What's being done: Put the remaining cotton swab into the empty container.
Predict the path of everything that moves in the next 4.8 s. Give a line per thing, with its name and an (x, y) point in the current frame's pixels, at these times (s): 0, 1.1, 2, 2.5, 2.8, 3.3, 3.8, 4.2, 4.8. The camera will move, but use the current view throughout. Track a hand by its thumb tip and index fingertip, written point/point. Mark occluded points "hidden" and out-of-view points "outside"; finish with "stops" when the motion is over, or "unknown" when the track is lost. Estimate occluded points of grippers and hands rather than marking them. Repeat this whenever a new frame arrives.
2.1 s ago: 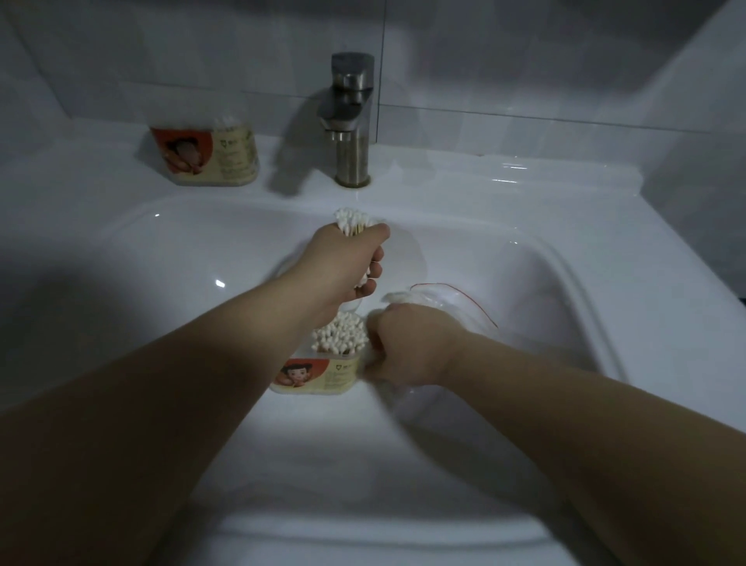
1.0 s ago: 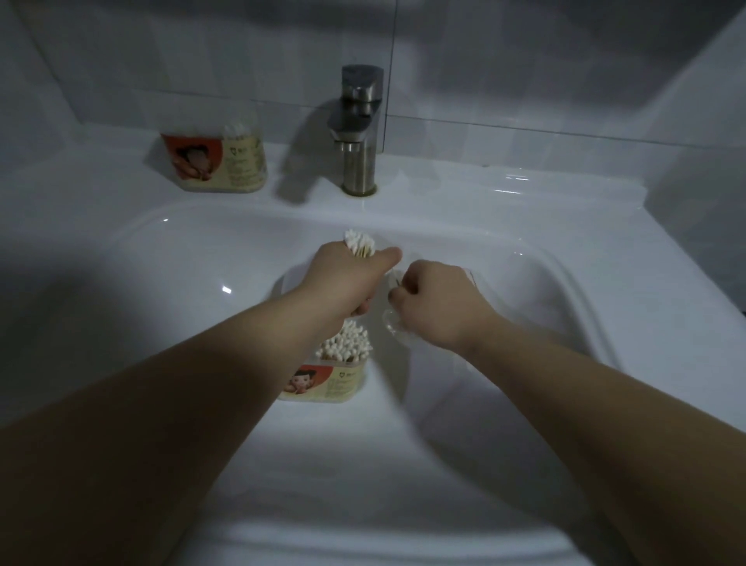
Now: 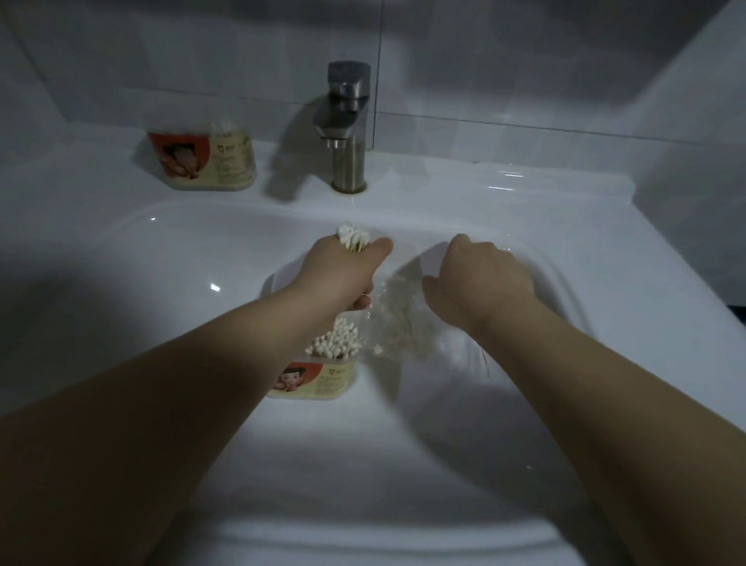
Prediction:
bundle of cotton swabs: (353, 239) (372, 248) (353, 238) (358, 237) (338, 233) (316, 228) (332, 235) (353, 218) (356, 214)
few loose cotton swabs: hidden hidden (400, 277) (406, 273) (403, 271) (424, 240) (441, 220) (424, 225) (430, 214)
clear plastic zip bag: (414, 321) (399, 339) (415, 286) (419, 287) (410, 279) (385, 259) (401, 311) (419, 334) (419, 334)
left hand: (386, 237)/(373, 258) (402, 276)/(390, 263) (384, 254)/(373, 257) (387, 261)/(376, 252) (352, 253)/(355, 247) (322, 242)/(325, 243) (337, 255)/(341, 262) (374, 221)/(371, 233) (401, 196)/(412, 224)
right hand: (447, 272)/(456, 264) (408, 382)/(411, 374) (400, 288)/(389, 288) (391, 285)/(388, 284) (404, 279)/(404, 293) (421, 254)/(405, 262) (435, 217)/(418, 217) (420, 212)/(403, 219) (414, 196)/(400, 207)

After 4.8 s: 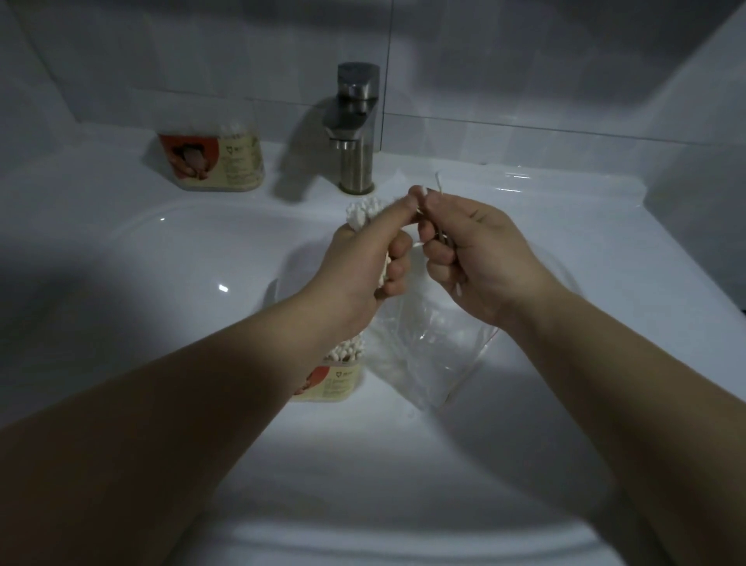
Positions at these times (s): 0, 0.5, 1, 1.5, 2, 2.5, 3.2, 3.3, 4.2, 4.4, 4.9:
bundle of cotton swabs: (364, 216) (348, 218) (340, 215) (375, 220) (328, 206) (361, 218) (338, 210) (350, 217) (379, 226) (389, 234) (384, 245)
few loose cotton swabs: (438, 216) (412, 216) (394, 227) (401, 232) (407, 236) (409, 233) (415, 279) (415, 256) (460, 274) (437, 257) hidden
left hand: (410, 198)/(420, 226) (390, 204)/(386, 227) (372, 198)/(387, 210) (413, 218)/(408, 228) (360, 187)/(363, 217) (404, 208)/(404, 233) (368, 200)/(373, 216) (380, 206)/(393, 224) (406, 243)/(408, 242) (420, 234)/(422, 254) (418, 261)/(422, 270)
right hand: (422, 198)/(408, 209) (411, 220)/(412, 257) (402, 230)/(411, 267) (405, 235)/(416, 275) (422, 242)/(391, 233) (413, 230)/(393, 199) (433, 249)/(394, 235) (436, 247)/(399, 216) (442, 223)/(429, 198) (441, 209)/(432, 161) (405, 225)/(388, 201)

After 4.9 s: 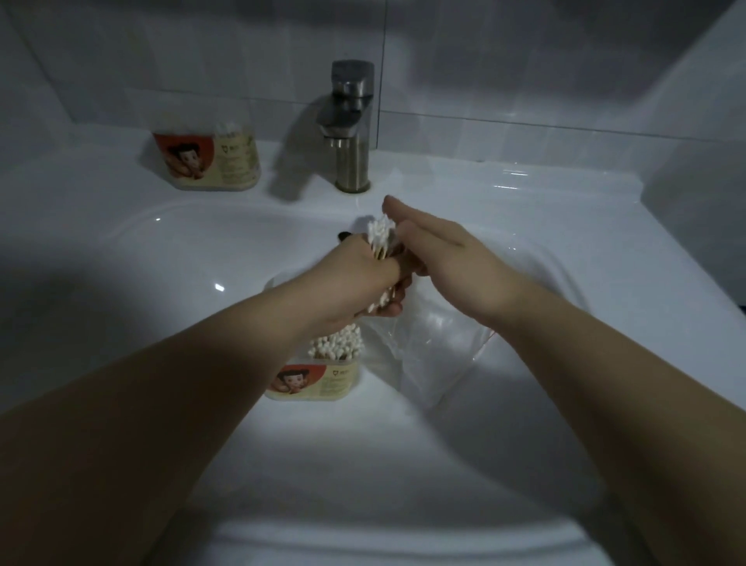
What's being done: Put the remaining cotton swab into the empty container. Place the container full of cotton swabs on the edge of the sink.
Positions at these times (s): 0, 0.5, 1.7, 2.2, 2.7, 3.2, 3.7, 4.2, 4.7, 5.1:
bundle of cotton swabs: (380, 243) (399, 236) (373, 262) (334, 283) (299, 328) (279, 344) (290, 344) hidden hidden hidden
plastic cotton swab container with cartoon label: (315, 373) (315, 373) (315, 373) (315, 373) (283, 367) (266, 368) (290, 370) (292, 368) (295, 363) (275, 295)
left hand: (415, 259)/(418, 267) (418, 273)/(421, 274) (334, 185)/(397, 206) (271, 213)/(290, 224) (268, 297)/(269, 273) (265, 292)/(270, 263) (252, 305)/(270, 283) (285, 353)/(285, 334) (289, 385)/(284, 336) (271, 309)/(267, 234)
right hand: (401, 223)/(384, 199) (377, 233)/(387, 239) (393, 204)/(388, 240) (336, 230)/(353, 260) (284, 293)/(306, 301) (262, 374)/(274, 305) (356, 282)/(349, 269) (343, 368)/(351, 355) (346, 369)/(348, 350) (320, 307)/(345, 290)

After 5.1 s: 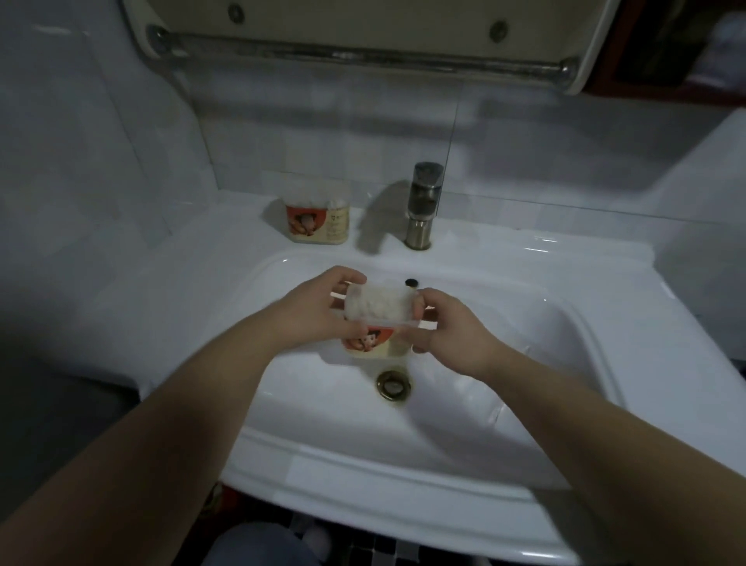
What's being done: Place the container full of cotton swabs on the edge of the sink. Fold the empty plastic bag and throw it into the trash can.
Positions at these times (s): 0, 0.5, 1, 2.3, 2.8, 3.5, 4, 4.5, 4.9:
plastic cotton swab container with cartoon label: (380, 322) (289, 252) (215, 219) (219, 229) stops
clear plastic zip bag: (495, 391) hidden hidden (439, 377) (427, 389) (418, 367) (425, 372) (417, 372) (435, 366)
left hand: (368, 332)/(366, 279) (275, 259)/(275, 222) (200, 226)/(201, 204) (383, 352)/(393, 342) (385, 334)/(378, 345) (383, 310)/(381, 302) (384, 302)/(387, 291) (381, 299)/(386, 289) (375, 293)/(380, 283)
right hand: (400, 333)/(420, 322) (306, 252)/(324, 245) (226, 225)/(242, 213) (473, 373)/(476, 339) (460, 361)/(451, 362) (450, 392)/(444, 372) (451, 321)/(442, 309) (462, 307)/(458, 302) (488, 294)/(475, 314)

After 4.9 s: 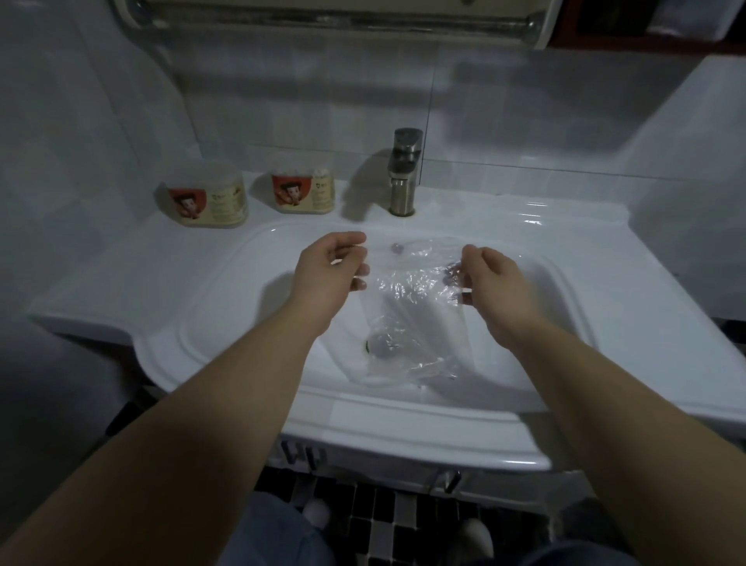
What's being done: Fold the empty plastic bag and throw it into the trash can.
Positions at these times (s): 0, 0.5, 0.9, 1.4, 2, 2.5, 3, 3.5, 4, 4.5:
clear plastic zip bag: (414, 306) (392, 293) (396, 273) (411, 305) (416, 303) (410, 290) (410, 296) (414, 290) stops
left hand: (359, 251)/(364, 240) (341, 237)/(344, 230) (368, 245)/(350, 254) (354, 303)/(387, 307) (345, 278)/(360, 258) (370, 261)/(372, 256) (383, 298)/(388, 259) (391, 278)/(386, 269) (388, 274)/(390, 263) (386, 274)/(390, 269)
right hand: (466, 247)/(455, 268) (409, 337)/(408, 318) (430, 303)/(429, 293) (435, 270)/(472, 231) (482, 240)/(477, 272) (452, 246)/(464, 257) (441, 298)/(437, 268) (446, 269)/(449, 271) (439, 287)/(437, 267) (436, 289)/(434, 297)

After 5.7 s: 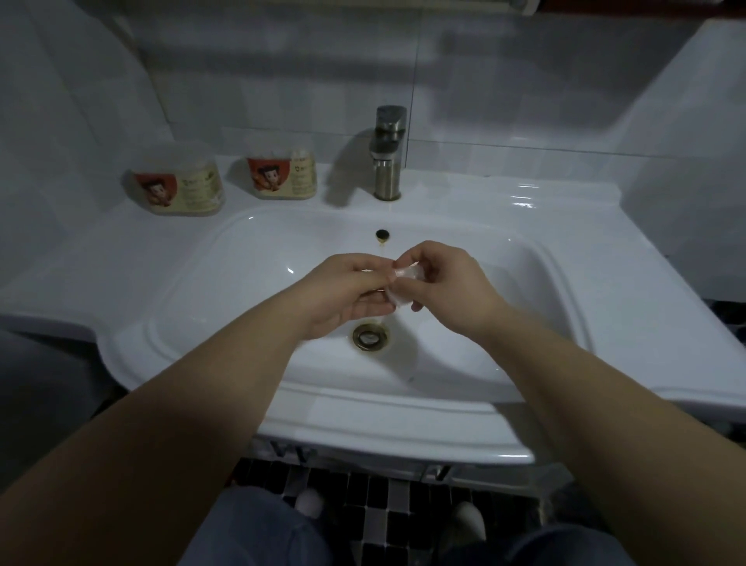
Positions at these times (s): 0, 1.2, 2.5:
clear plastic zip bag: (404, 284) (569, 249) outside
left hand: (395, 277)/(400, 269) (550, 244)/(559, 235) outside
right hand: (390, 280)/(399, 269) (561, 260)/(564, 235) outside

